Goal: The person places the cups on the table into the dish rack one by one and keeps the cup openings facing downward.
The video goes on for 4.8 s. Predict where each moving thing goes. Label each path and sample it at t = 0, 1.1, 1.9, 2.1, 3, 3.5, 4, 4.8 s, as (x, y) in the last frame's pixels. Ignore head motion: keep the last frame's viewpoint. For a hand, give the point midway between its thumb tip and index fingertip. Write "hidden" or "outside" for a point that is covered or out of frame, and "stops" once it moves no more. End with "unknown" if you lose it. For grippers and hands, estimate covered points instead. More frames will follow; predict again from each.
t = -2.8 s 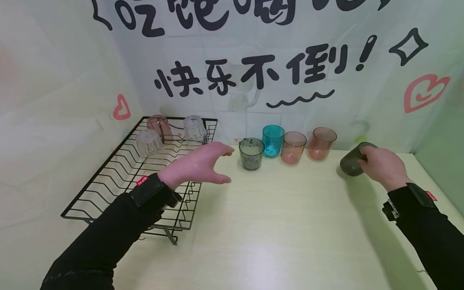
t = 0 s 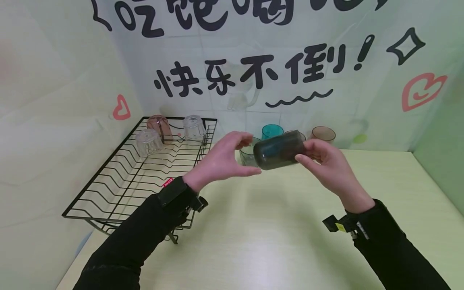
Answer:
tall dark gray cup: (280, 150) (276, 142) (275, 141) (274, 141) (269, 143) (255, 141) (248, 139) (227, 137)
left hand: (253, 154) (260, 142) (259, 140) (259, 140) (255, 140) (243, 138) (237, 137) (218, 135)

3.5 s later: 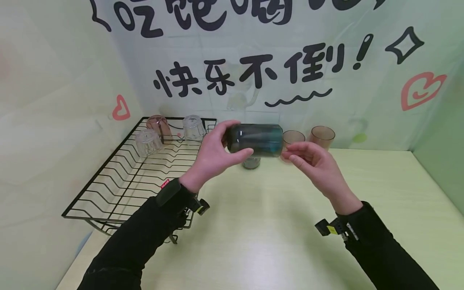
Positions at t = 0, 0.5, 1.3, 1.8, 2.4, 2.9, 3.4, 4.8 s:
tall dark gray cup: (254, 140) (247, 139) (226, 137) (219, 135) (210, 129) (202, 129) (192, 129) (186, 140)
left hand: (242, 137) (236, 137) (217, 134) (210, 132) (200, 127) (193, 126) (185, 126) (181, 138)
right hand: (283, 154) (284, 158) (295, 162) (298, 165) (301, 166) (304, 169) (307, 173) (311, 176)

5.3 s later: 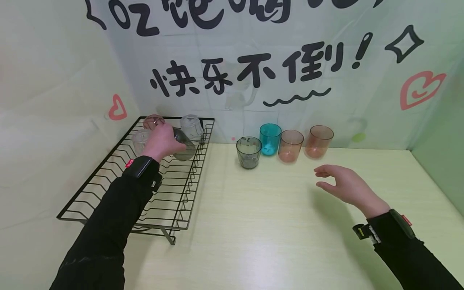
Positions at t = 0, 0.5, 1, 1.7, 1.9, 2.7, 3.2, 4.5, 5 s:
left hand: (179, 144) (181, 145) (182, 145) (185, 143) (186, 144) (183, 143) (179, 146) (194, 143) (202, 147)
right hand: (310, 177) (310, 179) (309, 181) (308, 182) (308, 182) (307, 178) (308, 176) (311, 165) (315, 159)

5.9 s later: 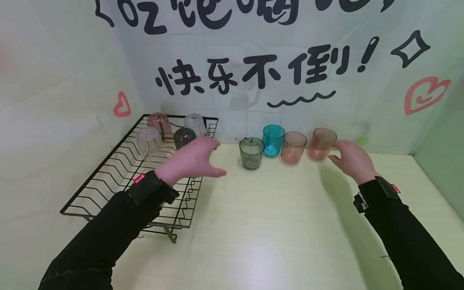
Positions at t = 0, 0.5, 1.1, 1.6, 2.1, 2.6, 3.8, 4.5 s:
tall translucent pink cup: (322, 144) (322, 144) (322, 144) (322, 144) (326, 148) (328, 153) (313, 163) (301, 160)
left hand: (220, 159) (226, 164) (233, 171) (236, 174) (236, 176) (237, 176) (242, 175) (246, 168)
right hand: (323, 152) (320, 148) (312, 144) (314, 145) (323, 152) (325, 155) (313, 165) (303, 165)

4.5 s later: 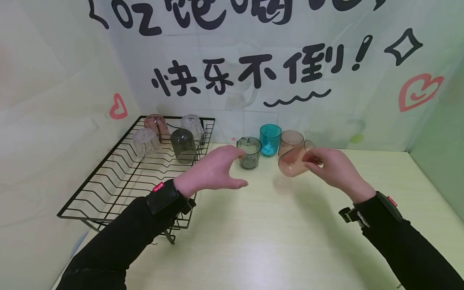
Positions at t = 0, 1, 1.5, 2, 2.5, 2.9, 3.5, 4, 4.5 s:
tall translucent pink cup: (297, 159) (291, 148) (288, 143) (285, 139) (280, 138) (275, 137) (274, 139) (273, 139) (267, 138)
left hand: (242, 168) (248, 153) (249, 146) (253, 139) (259, 136) (261, 137) (261, 137) (260, 137) (254, 137)
right hand: (299, 164) (298, 154) (297, 150) (295, 147) (290, 147) stops

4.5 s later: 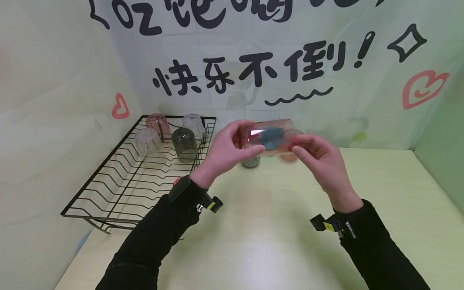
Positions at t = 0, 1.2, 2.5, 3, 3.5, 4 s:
tall translucent pink cup: (267, 137) (241, 139) (209, 143) (197, 144) (191, 146) (179, 146)
left hand: (254, 136) (232, 138) (203, 141) (192, 142) (185, 144) (177, 146)
right hand: (287, 146) (285, 161) (292, 170) (295, 172) (297, 176) (298, 178)

